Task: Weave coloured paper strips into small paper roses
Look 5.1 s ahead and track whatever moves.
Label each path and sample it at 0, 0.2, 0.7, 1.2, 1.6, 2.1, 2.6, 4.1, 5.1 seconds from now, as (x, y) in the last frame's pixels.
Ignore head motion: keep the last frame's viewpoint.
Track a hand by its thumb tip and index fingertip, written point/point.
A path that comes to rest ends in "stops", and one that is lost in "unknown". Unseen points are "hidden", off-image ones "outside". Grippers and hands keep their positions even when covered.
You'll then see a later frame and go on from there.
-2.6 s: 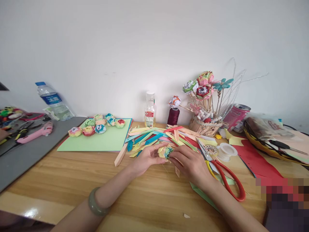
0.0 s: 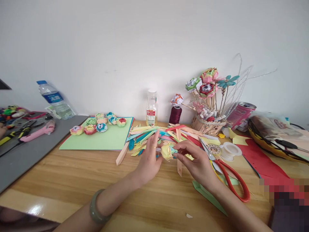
left hand: (163, 154)/(160, 132) (163, 145)/(170, 141) (170, 160)/(169, 142) (171, 157)/(171, 143) (171, 157)/(170, 141) (171, 158)/(172, 148) (171, 158)/(173, 152) (170, 157)/(173, 155) (170, 155)/(172, 153)
right hand: (175, 153)/(174, 151) (178, 152)/(173, 150) (180, 153)/(177, 152) (177, 153)/(175, 151) (177, 154)/(175, 154) (177, 153)/(174, 154) (177, 153)/(176, 164) (178, 154)/(177, 161) (176, 154)/(173, 157)

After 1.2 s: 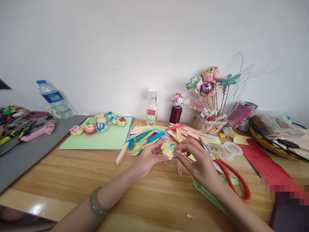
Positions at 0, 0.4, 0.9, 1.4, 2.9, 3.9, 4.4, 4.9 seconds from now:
left hand: (171, 157)/(171, 143) (171, 157)/(170, 141) (171, 157)/(172, 148) (171, 157)/(173, 152) (170, 156)/(173, 155) stops
right hand: (177, 153)/(175, 150) (177, 154)/(175, 153) (177, 153)/(175, 153) (177, 152)/(176, 163) (178, 154)/(177, 161) (176, 154)/(173, 156) (175, 150)/(180, 165) (176, 151)/(173, 156)

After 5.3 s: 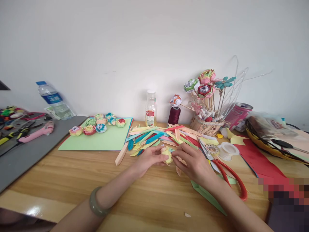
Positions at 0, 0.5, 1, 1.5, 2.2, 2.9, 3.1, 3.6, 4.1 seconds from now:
left hand: (170, 157)/(171, 151) (171, 159)/(171, 150) (170, 158)/(171, 148) stops
right hand: (174, 156)/(173, 158) (175, 155)/(173, 160) (174, 154)/(172, 159) (173, 155)/(173, 160) (174, 154)/(173, 159) (175, 154)/(173, 155) (176, 155)/(174, 155) (173, 153)/(170, 159) (171, 155)/(174, 165)

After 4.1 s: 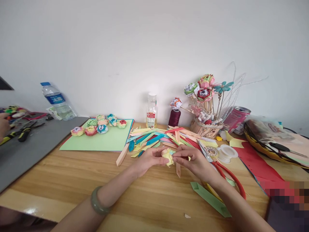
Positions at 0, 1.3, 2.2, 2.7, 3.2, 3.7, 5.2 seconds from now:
right hand: (172, 156)/(174, 166) (173, 156)/(171, 160) (173, 157)/(173, 162) (174, 157)/(171, 160) (173, 157)/(173, 161) stops

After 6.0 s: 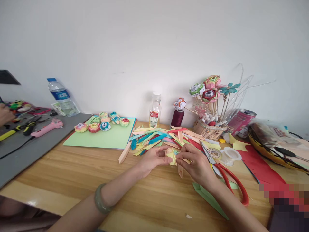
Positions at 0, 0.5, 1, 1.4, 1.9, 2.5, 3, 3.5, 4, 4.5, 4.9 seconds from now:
yellow and blue woven paper rose: (171, 155) (171, 156) (171, 155) (170, 154) (171, 155) (170, 154) (171, 155) (170, 155) (170, 149) stops
left hand: (174, 160)/(173, 148) (174, 161)/(174, 149) (174, 161)/(174, 148) (173, 158)/(171, 147) (174, 160)/(173, 148) (172, 158)/(172, 147) (173, 158)/(172, 148) (173, 159)/(171, 148) (169, 151)/(169, 144) (168, 149)/(170, 143) (168, 153)/(168, 139)
right hand: (177, 157)/(176, 161) (177, 157)/(177, 162) (177, 156)/(176, 161) (176, 155)/(173, 157) (177, 156)/(176, 161) (177, 155)/(175, 157) (177, 157)/(176, 159) (177, 158)/(176, 159) (181, 156)/(178, 154) (183, 157)/(175, 149) (195, 151)/(187, 145)

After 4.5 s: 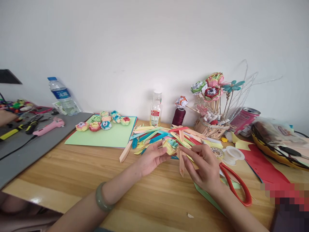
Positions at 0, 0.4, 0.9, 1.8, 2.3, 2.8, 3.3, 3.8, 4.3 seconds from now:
left hand: (169, 148)/(171, 142) (169, 152)/(170, 138) (174, 161)/(173, 139) (176, 161)/(174, 141) stops
right hand: (184, 156)/(177, 148) (197, 150)/(189, 144) (182, 156)/(179, 151) (181, 154)/(179, 158) (182, 153)/(179, 158) (182, 155)/(181, 159) (181, 154)/(180, 155) (181, 153)/(178, 161) (181, 153)/(178, 157)

